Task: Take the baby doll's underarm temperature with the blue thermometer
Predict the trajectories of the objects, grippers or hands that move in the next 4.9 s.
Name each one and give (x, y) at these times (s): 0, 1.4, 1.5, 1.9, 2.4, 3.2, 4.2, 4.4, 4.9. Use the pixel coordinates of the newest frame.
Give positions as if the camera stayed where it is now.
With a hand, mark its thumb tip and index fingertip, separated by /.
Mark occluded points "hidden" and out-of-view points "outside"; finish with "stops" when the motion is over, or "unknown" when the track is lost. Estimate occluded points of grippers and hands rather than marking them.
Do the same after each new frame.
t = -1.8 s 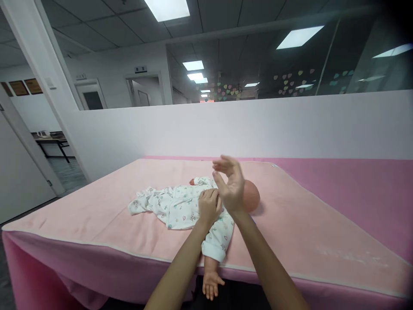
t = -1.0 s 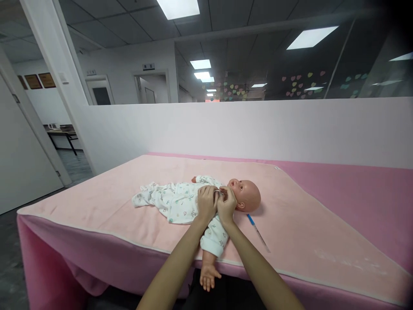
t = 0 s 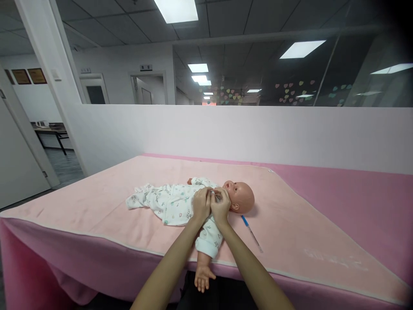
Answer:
left hand: (210, 192)/(214, 191) (213, 194)/(216, 192) (212, 195)/(216, 193) (206, 193)/(207, 191) (202, 200)/(204, 199) (200, 195)/(201, 196) (197, 194)/(201, 195) (198, 195)/(201, 197) (188, 194)/(192, 191)
right hand: (216, 195)/(213, 192) (216, 194)/(214, 191) (216, 195)/(214, 189) (219, 196)/(213, 190) (209, 198)/(205, 193) (205, 196)/(204, 196) stops

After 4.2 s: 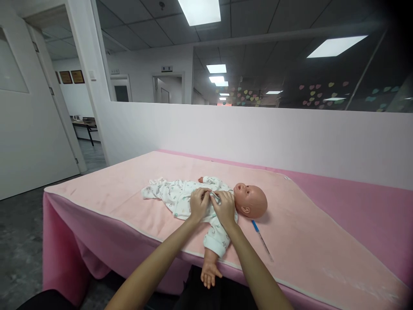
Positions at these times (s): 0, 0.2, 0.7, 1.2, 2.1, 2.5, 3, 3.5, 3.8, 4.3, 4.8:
left hand: (208, 192)/(212, 193) (209, 193)/(212, 195) (198, 190)/(203, 189) (197, 196)/(201, 195) (197, 195)/(201, 188) (198, 196)/(201, 195) (196, 193)/(197, 193) (200, 195)/(200, 196) (201, 197)/(200, 198) (200, 197)/(199, 201) (199, 196)/(202, 193)

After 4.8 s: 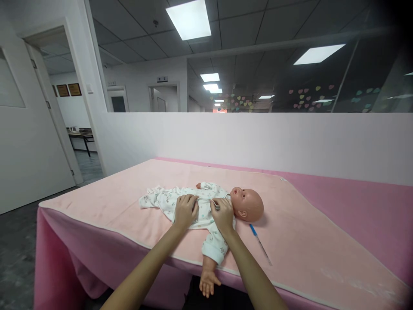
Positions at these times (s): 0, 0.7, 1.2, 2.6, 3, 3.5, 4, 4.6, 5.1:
thermometer with blue end: (260, 244) (260, 244) (260, 244) (260, 244) (260, 244) (260, 244) (260, 245) (234, 210) (220, 194)
left hand: (197, 203)/(200, 199) (195, 200)/(197, 197) (194, 200)/(195, 201) (190, 199)/(193, 197) (187, 198)/(189, 195) (192, 195)/(194, 189) (222, 196)/(223, 193) (214, 186)/(214, 189) (208, 182)/(211, 185)
right hand: (213, 201)/(212, 204) (213, 202)/(212, 203) (213, 201)/(212, 203) (226, 205)/(217, 200) (226, 204)/(216, 199) (244, 229)/(241, 226) (273, 263)/(272, 262) (243, 218)/(243, 214) (220, 198)/(218, 195)

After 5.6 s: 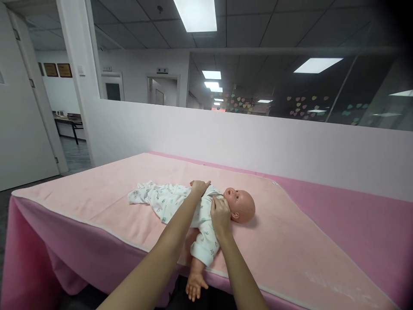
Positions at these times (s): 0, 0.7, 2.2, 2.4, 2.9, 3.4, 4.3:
left hand: (213, 184)/(212, 182) (203, 180)/(207, 179) (201, 190)/(206, 181) stops
right hand: (215, 200)/(212, 199) (214, 198)/(211, 201) (213, 196)/(214, 187) (214, 197)/(211, 192) (244, 197)/(247, 189) (250, 196)/(248, 195) (254, 199)/(245, 197)

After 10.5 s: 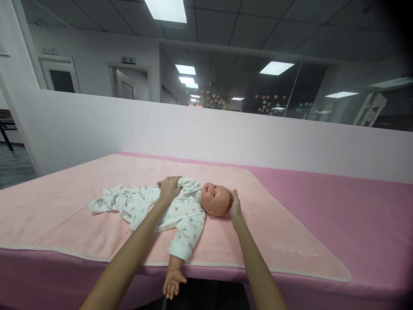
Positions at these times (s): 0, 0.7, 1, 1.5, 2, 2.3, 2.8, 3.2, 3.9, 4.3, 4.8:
thermometer with blue end: hidden hidden hidden hidden hidden hidden hidden hidden hidden (196, 182) (186, 189)
left hand: (179, 187)/(182, 178) (179, 187)/(182, 178) (178, 187)/(182, 178) (178, 185)/(178, 175) (187, 182)/(190, 182) (194, 195)/(194, 185) (186, 181)/(186, 183) (185, 182)/(185, 183) (184, 182)/(186, 184) stops
right hand: (234, 188)/(223, 189) (232, 189)/(230, 186) (232, 189)/(230, 186) (230, 189)/(225, 189) (229, 188)/(224, 191) (229, 189)/(223, 190) (229, 189)/(223, 189) (229, 190)/(227, 188) (190, 190)/(188, 188) (211, 186)/(208, 184) (207, 191)/(204, 185)

